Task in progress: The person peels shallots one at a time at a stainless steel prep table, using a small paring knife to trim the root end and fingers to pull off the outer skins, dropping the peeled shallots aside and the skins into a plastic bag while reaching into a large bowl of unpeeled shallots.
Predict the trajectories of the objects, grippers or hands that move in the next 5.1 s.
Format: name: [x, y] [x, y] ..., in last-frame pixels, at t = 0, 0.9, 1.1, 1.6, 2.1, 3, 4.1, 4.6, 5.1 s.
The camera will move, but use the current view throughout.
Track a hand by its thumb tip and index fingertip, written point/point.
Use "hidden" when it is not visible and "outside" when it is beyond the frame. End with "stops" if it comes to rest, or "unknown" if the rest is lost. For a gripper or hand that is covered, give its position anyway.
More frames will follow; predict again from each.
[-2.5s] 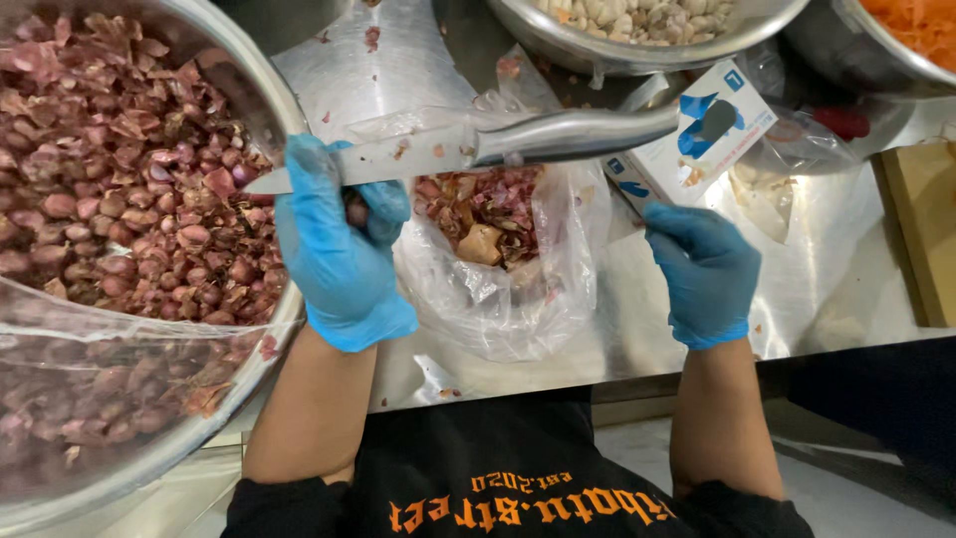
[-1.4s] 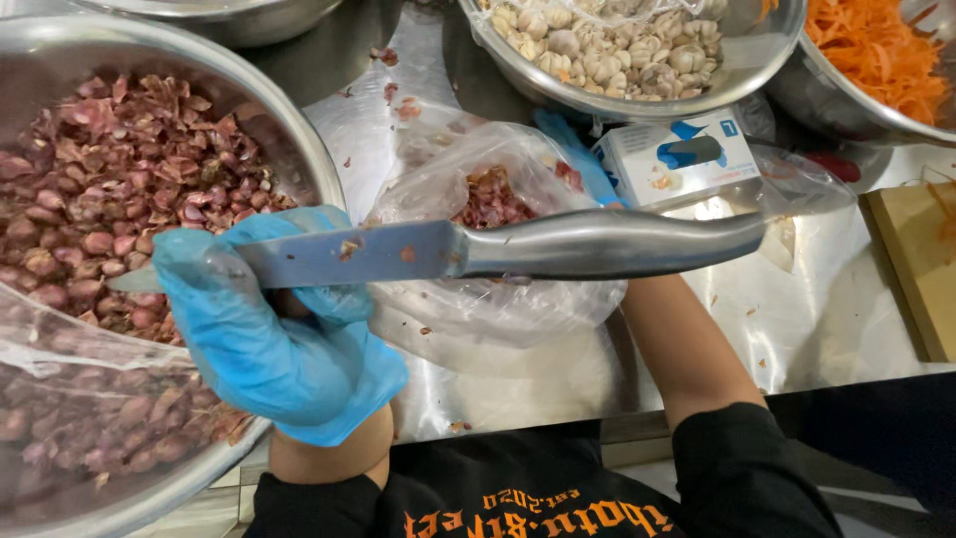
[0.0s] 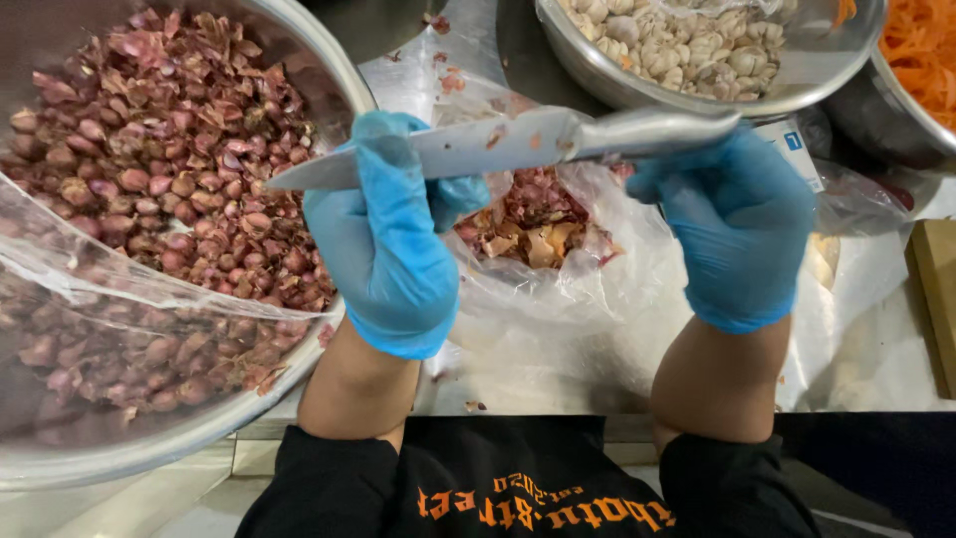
steel paring knife: [515, 145] [596, 190] [613, 199] [566, 192] [562, 196] [635, 133] [585, 190] [607, 159] [630, 151]
small purple shallot: hidden [578, 145] [589, 165] [582, 175] [574, 184] [584, 165] [578, 167] [578, 158] [585, 148]
left hand: [376, 145]/[452, 186] [561, 175]/[598, 127] [572, 181]/[616, 157] [569, 183]/[587, 156] [570, 191]/[573, 145] [577, 137]/[603, 158] [576, 181]/[582, 168] [569, 163]/[597, 129] [579, 152]/[604, 117]
right hand: [655, 172]/[659, 156] [695, 217]/[707, 128] [635, 212]/[668, 128] [588, 223]/[596, 155] [579, 232]/[593, 170] [654, 182]/[621, 170] [609, 233]/[610, 146] [637, 196]/[593, 147] [664, 183]/[606, 171]

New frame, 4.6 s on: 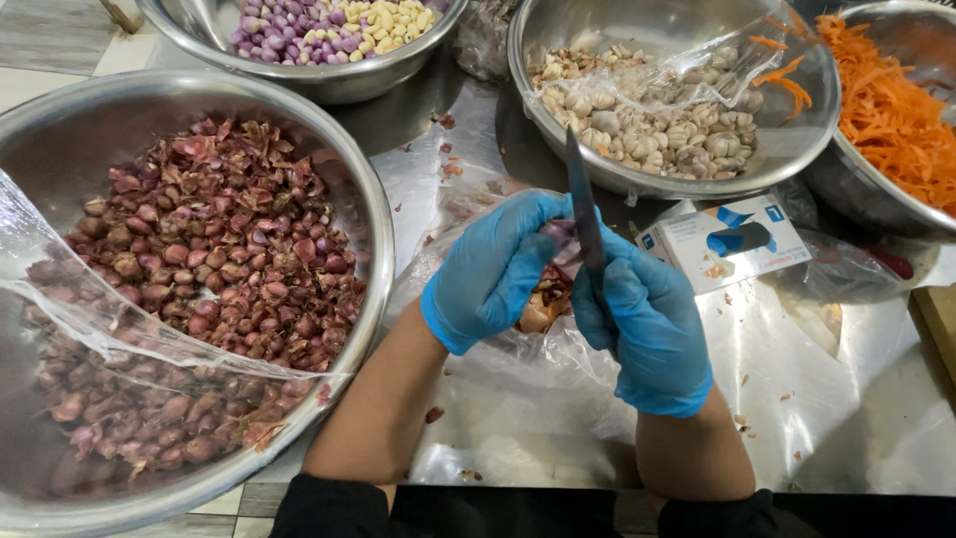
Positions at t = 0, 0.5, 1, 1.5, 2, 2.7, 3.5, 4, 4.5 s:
steel paring knife: [589, 232] [610, 224] [587, 236] [611, 222] [597, 234] [620, 232] [603, 215] [592, 205] [633, 193]
small purple shallot: [559, 232] [566, 223] [578, 206] [581, 210] [582, 216] [595, 241] [587, 225] [570, 220] [570, 217]
left hand: [550, 236]/[575, 207] [561, 226]/[582, 196] [571, 237]/[571, 203] [576, 240]/[576, 204] [573, 237]/[583, 206] [580, 268]/[592, 236] [567, 236]/[570, 212] [558, 226]/[566, 206] [554, 221]/[573, 199]
right hand: [616, 265]/[578, 221] [640, 252]/[591, 242] [607, 272]/[611, 189] [618, 259]/[610, 194] [618, 276]/[608, 204] [637, 277]/[616, 247] [612, 272]/[616, 193] [613, 247]/[597, 193] [646, 240]/[624, 191]

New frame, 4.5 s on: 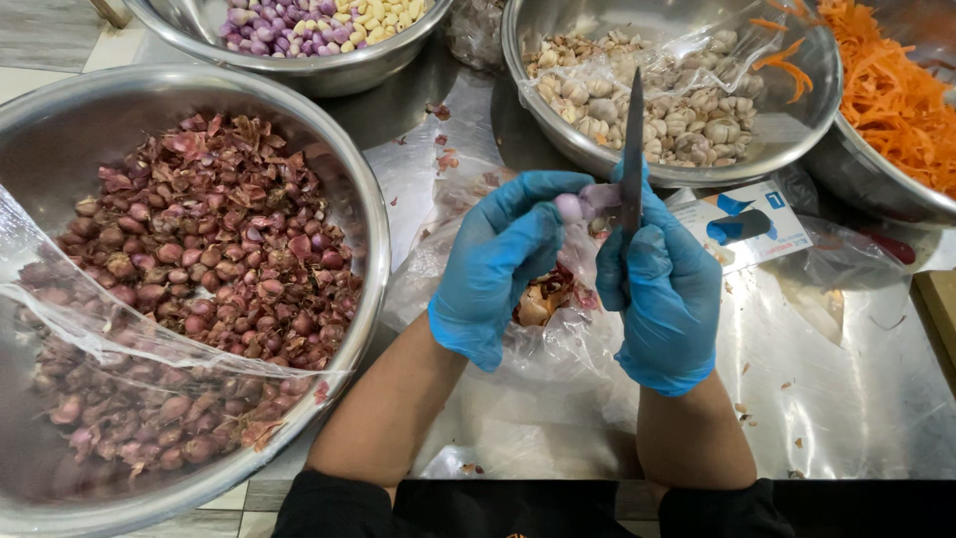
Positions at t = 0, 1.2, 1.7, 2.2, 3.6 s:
steel paring knife: [632, 182] [587, 217] [566, 223] [566, 268] hidden
small reddish-brown shallot: hidden hidden [442, 163] [571, 249] hidden
left hand: [552, 212]/[571, 189] [382, 13]/[392, 28] [432, 174]/[439, 152] [566, 266]/[569, 229] [440, 261]/[433, 240]
right hand: [645, 230]/[623, 180] [623, 271]/[633, 199] [598, 267]/[594, 230] [616, 295]/[607, 237] [725, 215]/[709, 212]

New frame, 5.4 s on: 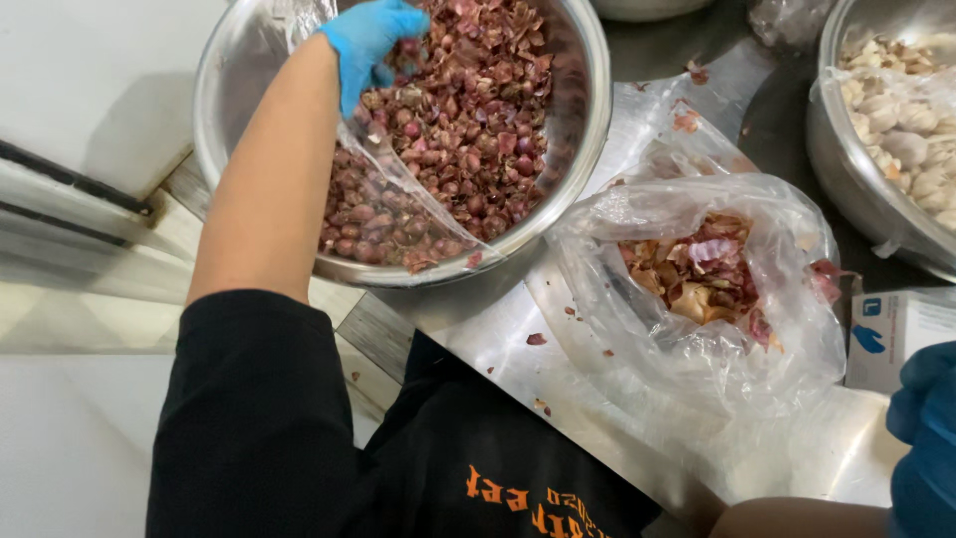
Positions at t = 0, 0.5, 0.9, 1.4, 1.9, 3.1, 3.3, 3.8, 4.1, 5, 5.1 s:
steel paring knife: hidden hidden hidden [926, 262] outside [930, 276] [939, 269] [817, 328] [893, 311] outside outside
handful of unpeeled shallots: hidden hidden hidden [370, 41] [550, 114] [760, 266] [757, 266] [749, 252] [753, 258] [777, 282] [770, 289]
left hand: [442, 11]/[442, 22] [433, 91]/[402, 86] [415, 123]/[383, 111] [425, 6]/[413, 30] [576, 41]/[590, 83] [794, 302]/[812, 259] [778, 302]/[787, 265] [778, 284]/[826, 243] [785, 273]/[819, 240] [802, 292]/[814, 270] [793, 295]/[807, 276]

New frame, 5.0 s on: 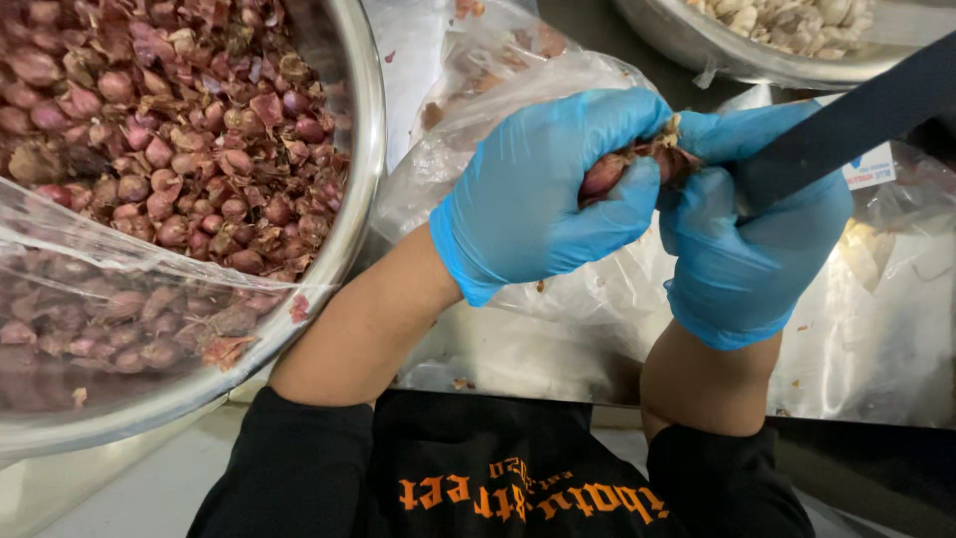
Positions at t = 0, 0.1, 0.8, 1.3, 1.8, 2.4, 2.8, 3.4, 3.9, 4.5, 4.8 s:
steel paring knife: [836, 134] [851, 123] hidden hidden [683, 201] [522, 179] [553, 160] [616, 121] [614, 135] [634, 147] [640, 145]
handful of unpeeled shallots: [624, 172] [620, 181] [400, 152] [428, 98] [508, 70] [542, 72] [563, 80] [576, 120] [561, 127] [587, 152] [589, 157]
large red shallot with loose skin: hidden hidden [405, 96] [411, 33] [492, 16] [541, 44] [608, 62] [629, 91] [615, 98] [636, 137] [634, 140]
left hand: [650, 173]/[654, 146] [643, 179]/[650, 155] [349, 95]/[408, 30] [367, 31]/outside [461, 29]/outside [521, 40]/[549, 43] [584, 73]/[598, 35] [598, 127]/[626, 54] [607, 132]/[622, 103] [627, 157]/[653, 145] [626, 166]/[643, 158]
right hand: [719, 157]/[714, 142] [728, 128]/[722, 115] [556, 225]/[565, 198] [532, 214]/[550, 192] [641, 194]/[653, 175] [546, 190]/[541, 141] [696, 162]/[701, 34] [647, 174]/[661, 73] [637, 169]/[666, 72] [646, 187]/[667, 110] [649, 185]/[666, 122]

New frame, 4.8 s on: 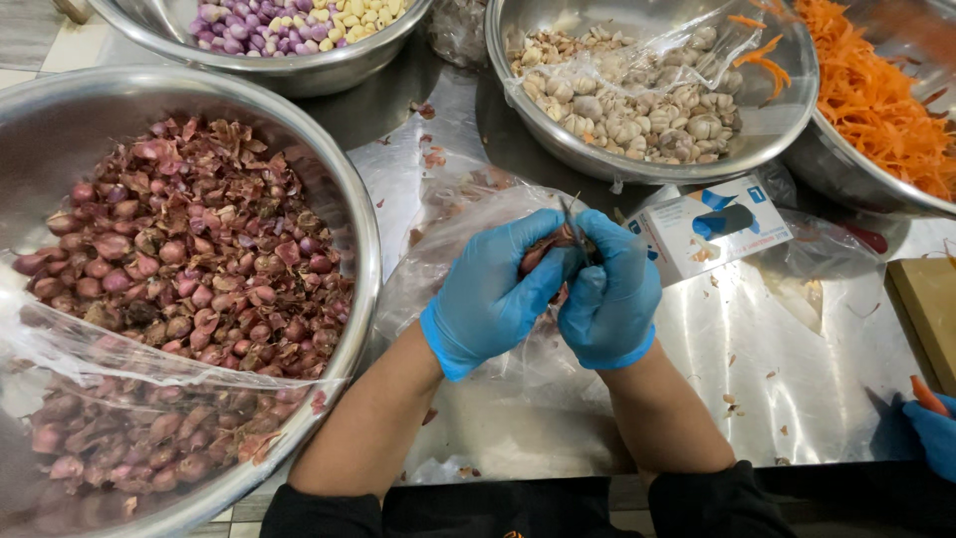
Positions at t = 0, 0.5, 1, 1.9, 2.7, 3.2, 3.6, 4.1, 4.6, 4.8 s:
steel paring knife: [575, 239] [626, 206] [571, 226] hidden [545, 207] [580, 239] [564, 211] [615, 148] [558, 170] [533, 180]
handful of unpeeled shallots: [538, 253] [536, 245] [509, 225] [509, 236] [504, 235] [513, 240] [505, 236] [482, 223] [485, 233] [481, 258]
large red shallot with loose skin: [568, 236] [581, 244] [551, 210] [551, 223] [539, 212] [562, 225] [551, 217] [598, 162] [570, 175] [544, 184]
left hand: [566, 255]/[578, 247] [564, 251]/[583, 248] [542, 210]/[556, 209] [535, 226]/[556, 215] [540, 221]/[554, 216] [548, 239]/[572, 225] [534, 233]/[543, 208] [469, 187]/[499, 182] [438, 182]/[474, 201] [467, 197]/[485, 220]
right hand: [588, 267]/[592, 221] [646, 254]/[606, 235] [593, 253]/[596, 171] [585, 230]/[570, 174] [574, 241]/[571, 175] [613, 264]/[613, 175] [595, 248]/[566, 197] [621, 208]/[625, 147] [588, 227]/[592, 159] [553, 245]/[556, 176]

